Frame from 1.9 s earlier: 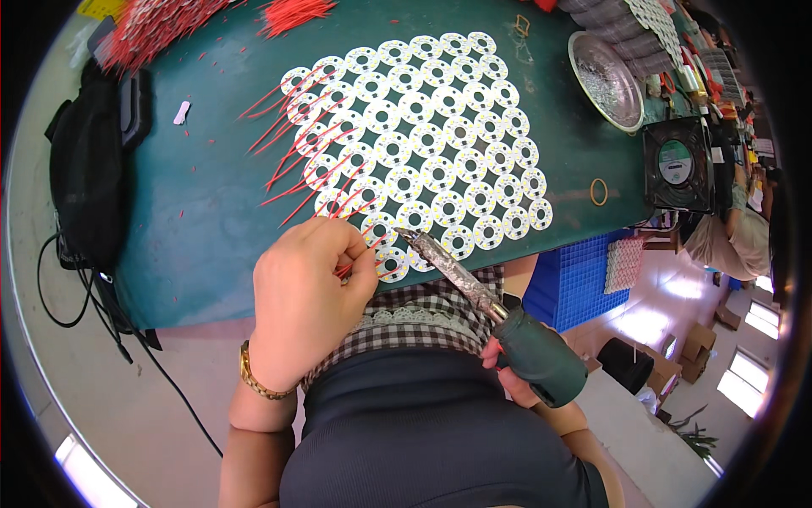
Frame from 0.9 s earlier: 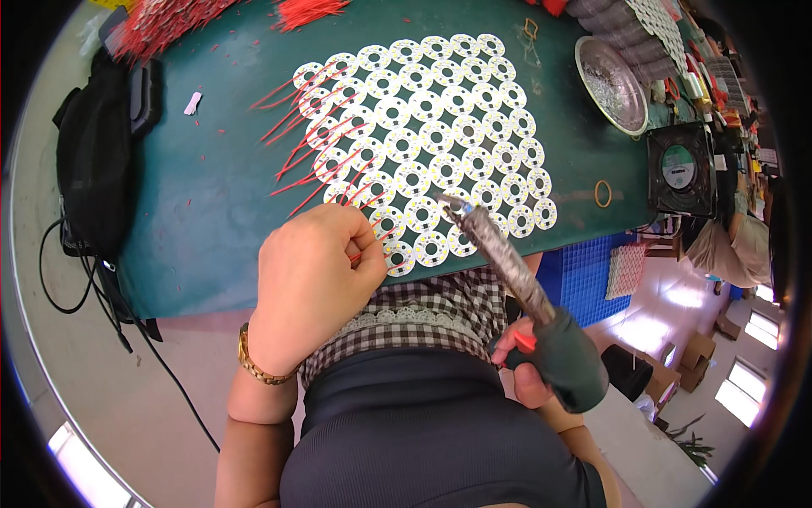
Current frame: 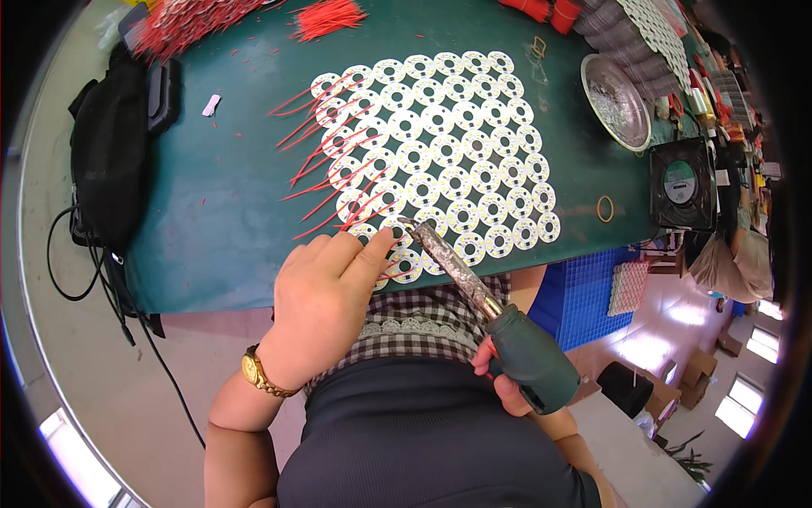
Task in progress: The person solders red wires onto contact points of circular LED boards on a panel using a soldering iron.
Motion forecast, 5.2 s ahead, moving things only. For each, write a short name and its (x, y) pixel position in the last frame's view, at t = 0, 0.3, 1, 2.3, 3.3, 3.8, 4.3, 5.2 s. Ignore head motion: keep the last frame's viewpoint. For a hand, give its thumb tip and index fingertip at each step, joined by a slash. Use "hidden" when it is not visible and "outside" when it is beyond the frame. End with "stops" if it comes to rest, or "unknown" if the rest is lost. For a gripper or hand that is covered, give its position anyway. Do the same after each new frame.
green soldering gun: (507, 325) (503, 319) (518, 324) (532, 333) (520, 335) (526, 324) (512, 322) (557, 311)
left hand: (373, 266)/(386, 236) (371, 271)/(386, 232) (374, 267)/(388, 233) (410, 241)/(398, 249) (411, 237)/(403, 249) (411, 238)/(398, 249) (405, 241)/(393, 253) (404, 253)/(399, 231)
right hand: (487, 381)/(482, 339) (486, 385)/(479, 348) (496, 374)/(489, 339) (509, 392)/(503, 332) (494, 383)/(495, 350) (497, 386)/(495, 353) (486, 393)/(489, 343) (524, 367)/(523, 332)

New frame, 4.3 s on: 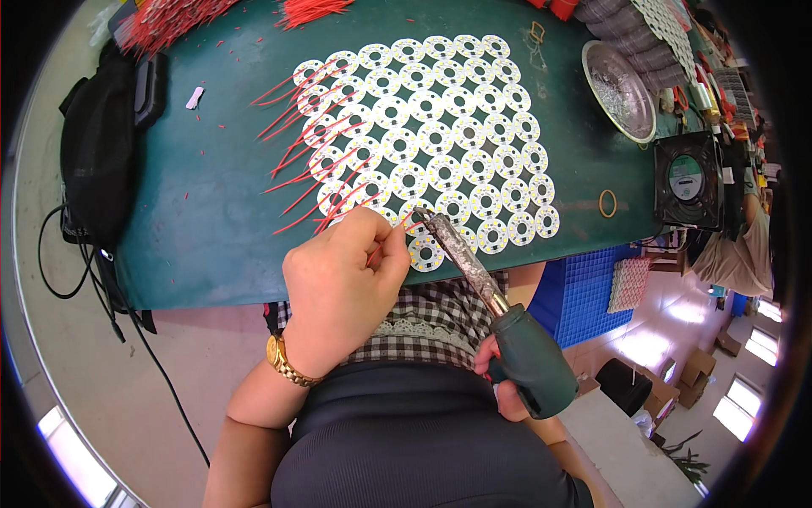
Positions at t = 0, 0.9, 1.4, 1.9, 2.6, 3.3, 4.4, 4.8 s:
green soldering gun: (510, 321) (557, 310) (763, 250) hidden (612, 184) (557, 113) (519, 84) (495, 143)
panel of white circular LED boards: (435, 137) (427, 145) (436, 151) (396, 156) stops
small bunch of red wires: hidden hidden hidden hidden (325, 9) outside (328, 75) (331, 80)
left hand: (396, 234)/(382, 247) (394, 248)/(387, 223) (421, 301)/(429, 213) outside (318, 12)/(313, 9) outside (324, 79)/(309, 91) (325, 81)/(307, 92)
right hand: (481, 395)/(485, 343) (521, 369)/(521, 332) (734, 308)/(753, 286) unknown

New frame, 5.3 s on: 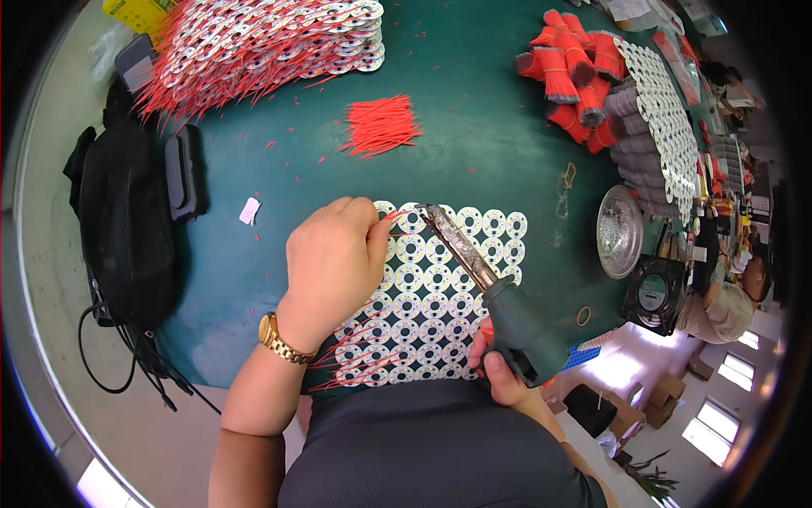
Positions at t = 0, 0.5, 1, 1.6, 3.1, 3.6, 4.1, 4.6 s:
green soldering gun: (501, 296) (489, 296) (484, 298) (508, 298) (487, 303) (488, 303) (502, 306) (488, 291)
small bunch of red wires: (388, 218) (389, 218) (390, 218) (346, 214) (395, 216) stops
left hand: (383, 224)/(365, 232) (385, 224)/(367, 232) (386, 223)/(366, 232) (330, 216)/(314, 222) (391, 225)/(374, 234) (391, 225)/(376, 233) (392, 225)/(374, 232) (393, 217)/(373, 229)
right hand: (480, 362)/(478, 320) (471, 358)/(470, 345) (465, 359)/(470, 348) (477, 364)/(479, 354) (464, 368)/(465, 353) (469, 364)/(471, 353) (476, 379)/(486, 323) (467, 356)/(471, 339)

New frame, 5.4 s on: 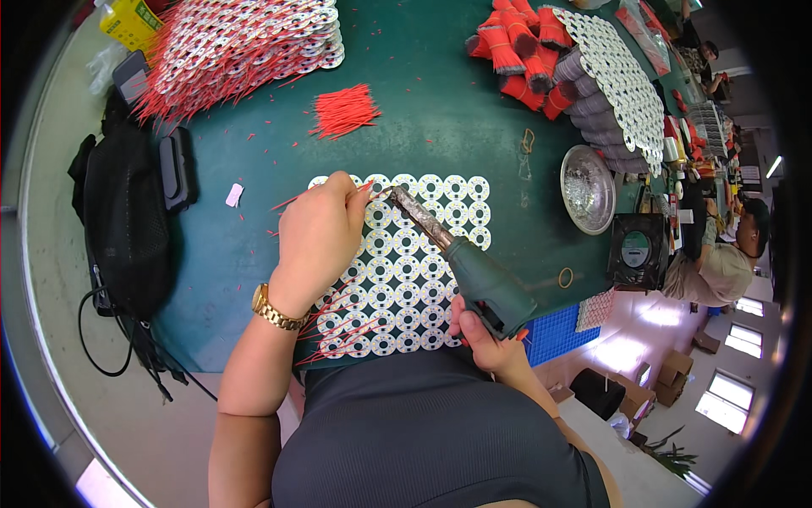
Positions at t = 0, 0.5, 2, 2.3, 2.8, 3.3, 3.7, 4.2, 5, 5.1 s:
green soldering gun: (459, 253) (466, 254) (449, 273) (450, 272) (498, 261) (472, 246) (456, 248) (453, 253) (552, 248) (584, 248)
small bunch of red wires: (364, 189) (346, 177) (363, 204) (362, 204) (337, 183) (385, 220) stops
left hand: (364, 191)/(347, 203) (346, 185)/(331, 196) (356, 212)/(336, 216) (357, 212)/(337, 217) (329, 195)/(319, 199) (376, 225)/(370, 220) stops
right hand: (456, 317)/(454, 311) (450, 324)/(458, 283) (442, 340)/(447, 319) (442, 342)/(446, 319) (492, 333)/(478, 283) (466, 318)/(462, 292) (461, 318)/(454, 289) (454, 319)/(453, 308) (535, 307)/(523, 270) (562, 305)/(555, 267)

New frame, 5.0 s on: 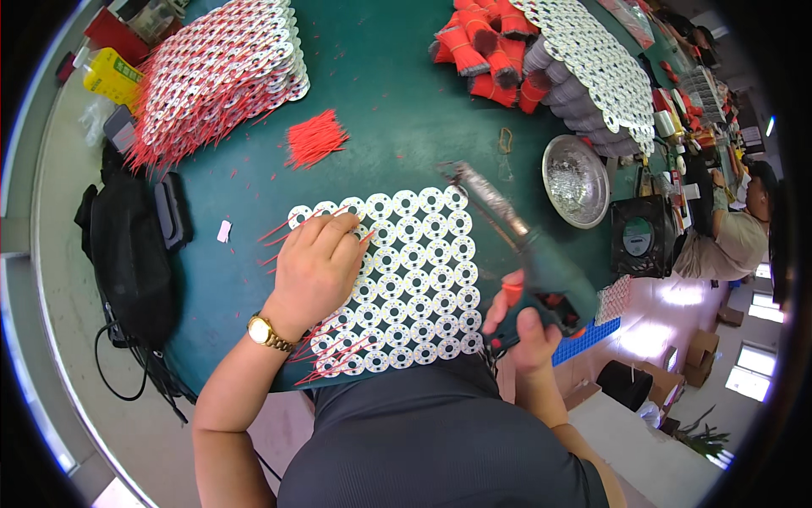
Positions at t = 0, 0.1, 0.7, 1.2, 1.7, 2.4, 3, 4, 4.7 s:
green soldering gun: (535, 249) (572, 244) (613, 290) (490, 280) (468, 286) (463, 286) (448, 292) (451, 288) (489, 287)
small bunch of red wires: (368, 236) (368, 237) (333, 228) (323, 157) (348, 244) (350, 245) (352, 246) (350, 244) (286, 243)
left hand: (361, 242)/(353, 243) (361, 243)/(354, 244) (324, 230)/(321, 223) (319, 160)/(312, 166) (339, 250)/(328, 257) (341, 245)/(334, 255) (341, 245)/(332, 254) (340, 244)/(332, 256) (281, 244)/(281, 262)
right hand: (522, 313)/(508, 275) (552, 308)/(545, 267) (569, 324)/(583, 290) (473, 346)/(473, 308) (460, 352)/(453, 311) (454, 350)/(455, 340) (447, 356)/(448, 342) (450, 349)/(453, 334) (500, 360)/(468, 317)

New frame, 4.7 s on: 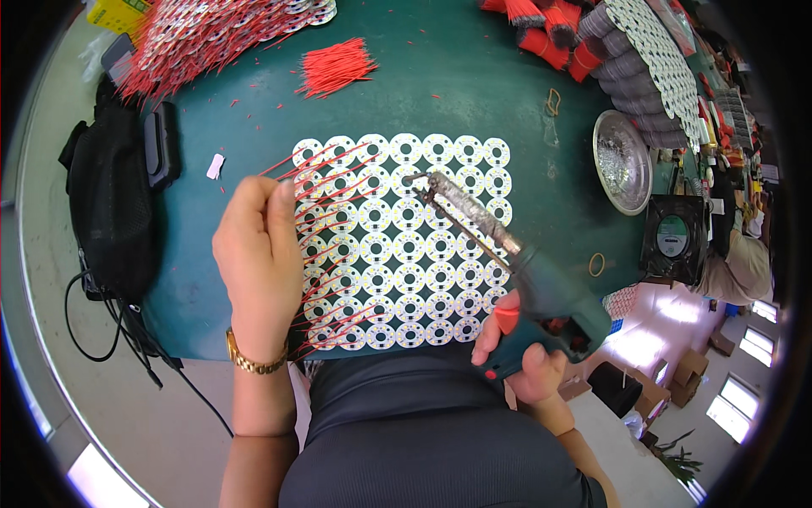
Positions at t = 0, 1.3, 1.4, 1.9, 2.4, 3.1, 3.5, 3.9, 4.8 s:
green soldering gun: (529, 263) (467, 284) (465, 287) (484, 287) (497, 298) (480, 300) (480, 301) (486, 308) (503, 333)
small bunch of red wires: (289, 182) (361, 212) (361, 212) (363, 214) (365, 217) (372, 221) (372, 220) (371, 221) (361, 256)
left hand: (283, 182)/(281, 205) (351, 210)/(337, 224) (351, 210)/(337, 224) (351, 210)/(337, 223) (356, 214)/(344, 222) (366, 221)/(352, 233) (367, 222)/(351, 236) (369, 221)/(355, 233) (354, 256)/(341, 264)
right hand: (534, 354)/(497, 296) (476, 374)/(463, 329) (461, 381)/(457, 338) (477, 379)/(460, 329) (491, 389)/(472, 323) (470, 372)/(466, 337) (473, 380)/(466, 340) (476, 383)/(470, 329) (487, 389)/(475, 360)

